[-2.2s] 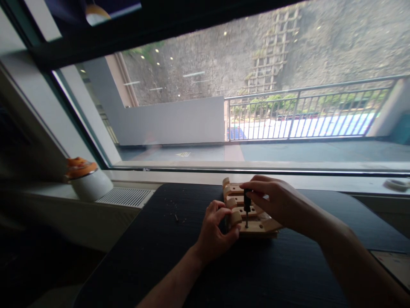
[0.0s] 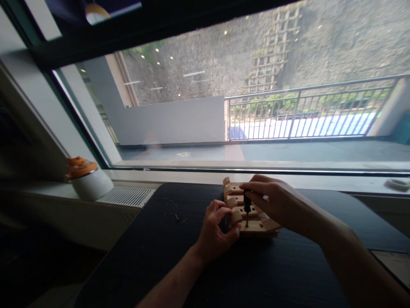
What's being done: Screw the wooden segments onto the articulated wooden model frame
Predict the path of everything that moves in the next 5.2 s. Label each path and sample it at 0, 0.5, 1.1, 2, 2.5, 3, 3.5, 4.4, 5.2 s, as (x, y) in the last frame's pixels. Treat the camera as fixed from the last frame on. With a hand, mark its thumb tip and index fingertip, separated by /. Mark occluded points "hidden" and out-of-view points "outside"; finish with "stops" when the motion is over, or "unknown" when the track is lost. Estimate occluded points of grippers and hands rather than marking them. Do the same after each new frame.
left hand: (237, 225)/(236, 216) (237, 225)/(235, 216) (237, 226)/(242, 207) stops

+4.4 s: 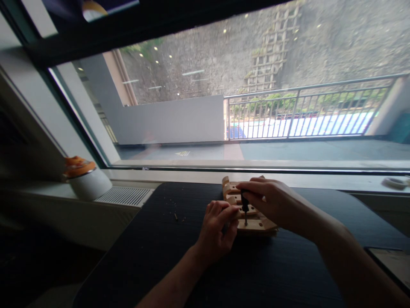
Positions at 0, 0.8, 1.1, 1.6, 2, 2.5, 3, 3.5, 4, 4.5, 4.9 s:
right hand: (245, 192)/(235, 193) (242, 193)/(236, 195) (245, 191)/(239, 192) (242, 189)/(237, 188) (247, 191)/(238, 191) (243, 189)/(236, 185) (247, 190)/(240, 189) (241, 194)/(238, 195) (247, 192)/(239, 188) (250, 191)/(240, 189) (246, 191)/(247, 191)

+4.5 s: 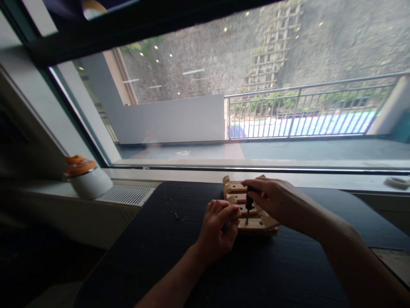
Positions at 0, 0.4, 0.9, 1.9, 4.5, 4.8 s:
left hand: (235, 222)/(240, 208) (235, 222)/(240, 208) (235, 222)/(241, 208) (236, 225)/(237, 205) (239, 229)/(235, 218) (239, 228)/(235, 217)

